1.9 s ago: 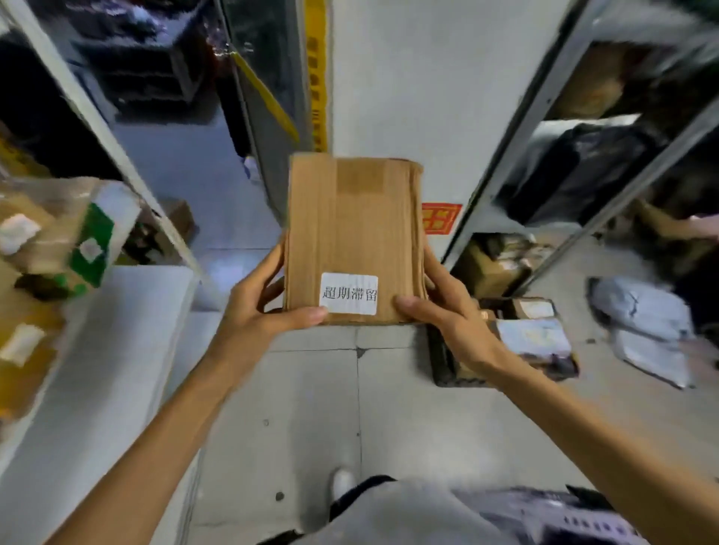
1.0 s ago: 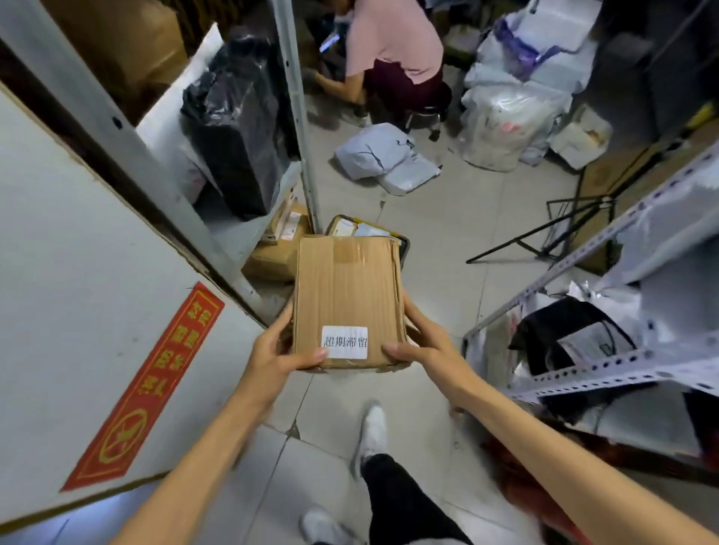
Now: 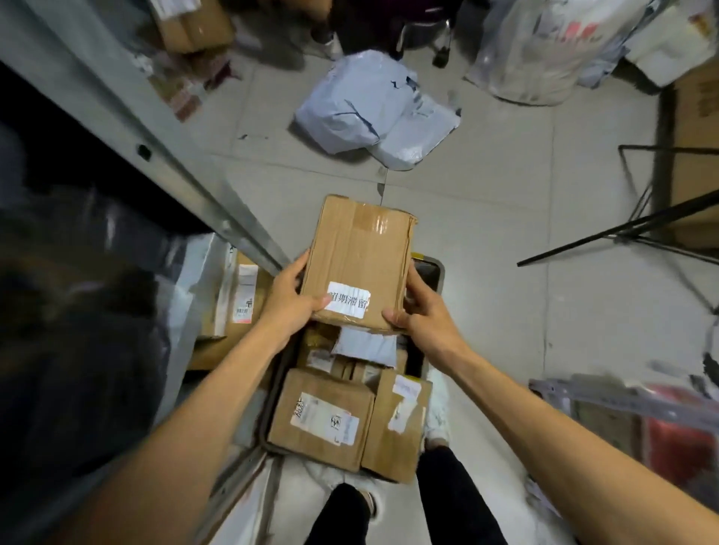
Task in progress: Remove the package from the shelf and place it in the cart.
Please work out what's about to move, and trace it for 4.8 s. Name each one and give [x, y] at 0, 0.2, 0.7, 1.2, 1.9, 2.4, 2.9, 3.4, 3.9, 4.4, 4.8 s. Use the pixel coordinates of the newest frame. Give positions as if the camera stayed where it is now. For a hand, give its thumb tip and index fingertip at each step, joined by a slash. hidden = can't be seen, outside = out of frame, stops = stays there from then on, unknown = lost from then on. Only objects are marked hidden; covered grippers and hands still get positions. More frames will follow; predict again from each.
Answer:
brown cardboard box with small white sticker: [358, 263] [351, 253] [352, 249] [345, 258] [343, 257] [343, 257] [343, 257] [343, 257] hidden hidden hidden
left hand: [332, 299]/[312, 247] [329, 275]/[318, 241] [330, 265]/[321, 239] [327, 275]/[313, 249] [347, 281]/[339, 258] [581, 100]/[523, 78] unknown
right hand: [384, 313]/[401, 257] [368, 292]/[381, 251] [366, 278]/[383, 248] [363, 284]/[376, 256] [393, 271]/[400, 240] unknown

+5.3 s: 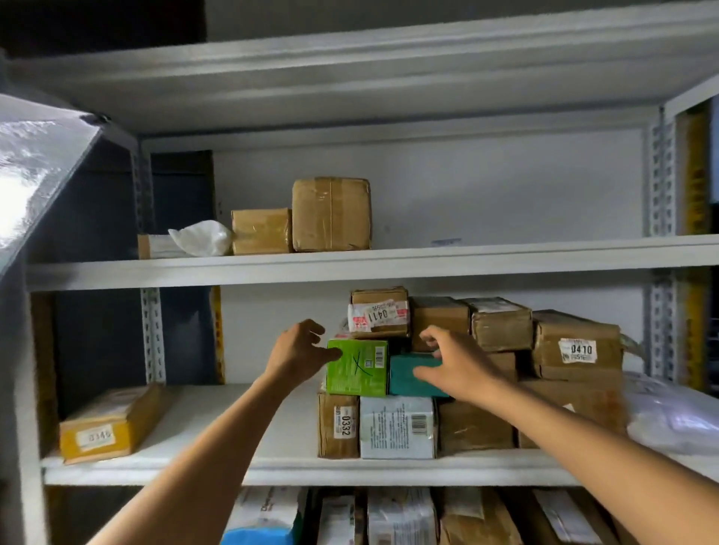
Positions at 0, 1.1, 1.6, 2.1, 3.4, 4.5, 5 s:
small cardboard box labeled 0411: [379, 312] [377, 311] [378, 314] [378, 317] [389, 352] hidden hidden
left hand: [343, 351]/[323, 331] [351, 348]/[352, 312] [368, 325]/[354, 298] [372, 327]/[361, 310] [381, 405]/[363, 344] unknown
right hand: [414, 367]/[417, 332] [407, 339]/[406, 299] [388, 342]/[403, 303] [383, 327]/[398, 310] [396, 400]/[415, 338] unknown

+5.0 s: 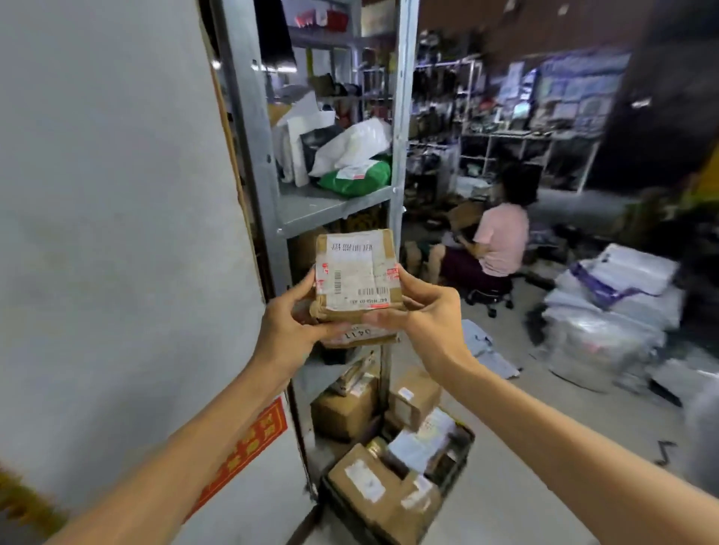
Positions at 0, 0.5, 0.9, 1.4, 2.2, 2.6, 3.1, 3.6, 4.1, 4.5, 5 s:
small cardboard box labeled 0411: [357, 283] [421, 291] [429, 338] [401, 393] [385, 422] [383, 431] [386, 438] [383, 444] stops
left hand: [346, 329]/[325, 265] [405, 306]/[403, 272] [418, 340]/[416, 319] [392, 390]/[392, 366] [378, 421]/[381, 402] [378, 433]/[381, 418] [380, 437]/[384, 421] [384, 406]/[391, 402] [408, 340]/[411, 340] [413, 320]/[411, 317] [330, 359]/[327, 355]
right hand: [367, 325]/[383, 269] [416, 312]/[430, 273] [428, 339]/[441, 321] [395, 394]/[408, 377] [380, 424]/[394, 414] [379, 430]/[393, 421] [380, 430]/[390, 425] [402, 414]/[405, 407] [450, 350]/[452, 345] [455, 321]/[460, 315] [390, 343]/[391, 332]

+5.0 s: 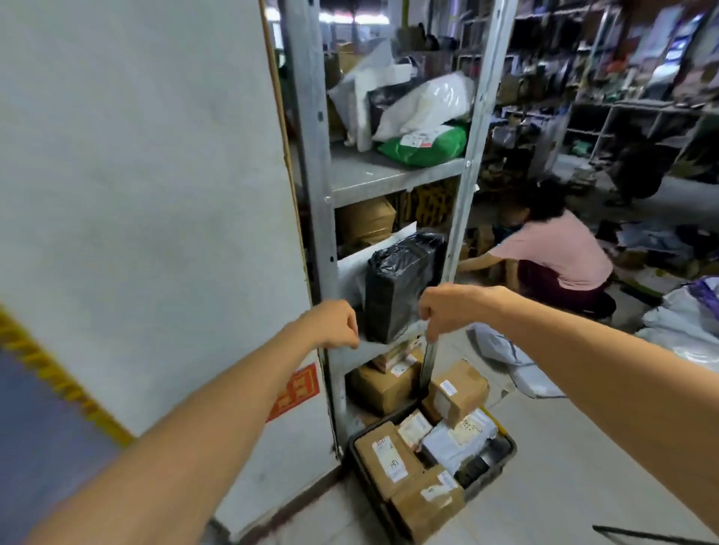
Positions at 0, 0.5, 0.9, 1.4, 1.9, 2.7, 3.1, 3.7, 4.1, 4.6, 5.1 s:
left hand: [359, 343]/[358, 338] outside unknown
right hand: [426, 341]/[431, 329] [40, 454]/[43, 413] unknown

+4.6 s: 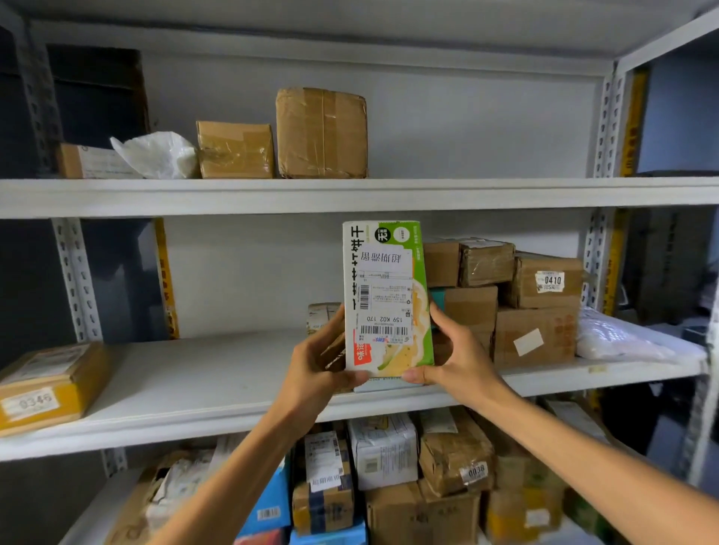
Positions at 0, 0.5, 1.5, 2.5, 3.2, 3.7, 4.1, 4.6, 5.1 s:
green and white biscuit box: [388, 299] [603, 342] hidden hidden hidden hidden hidden hidden hidden
left hand: [369, 387]/[354, 312] [565, 438]/[558, 349] unknown
right hand: [401, 380]/[422, 301] [614, 452]/[650, 352] unknown

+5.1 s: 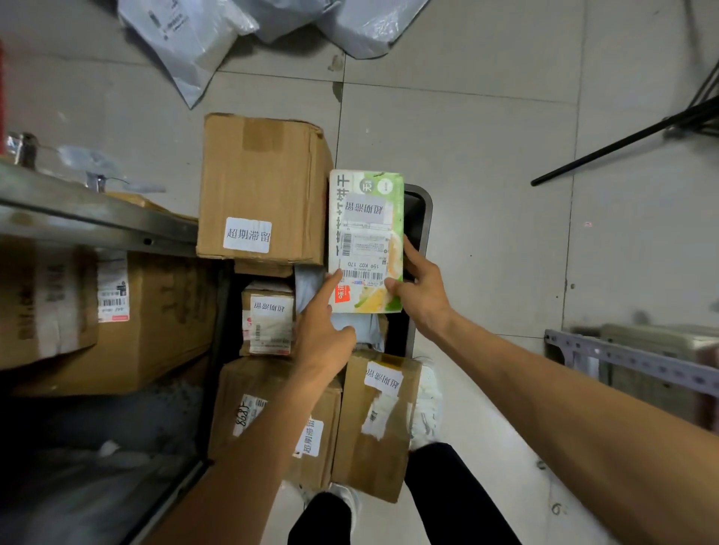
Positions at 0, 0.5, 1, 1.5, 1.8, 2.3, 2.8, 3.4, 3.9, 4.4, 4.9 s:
left hand: [346, 332]/[340, 274] [334, 320]/[337, 250] unknown
right hand: [386, 283]/[400, 238] [426, 296]/[434, 265] unknown

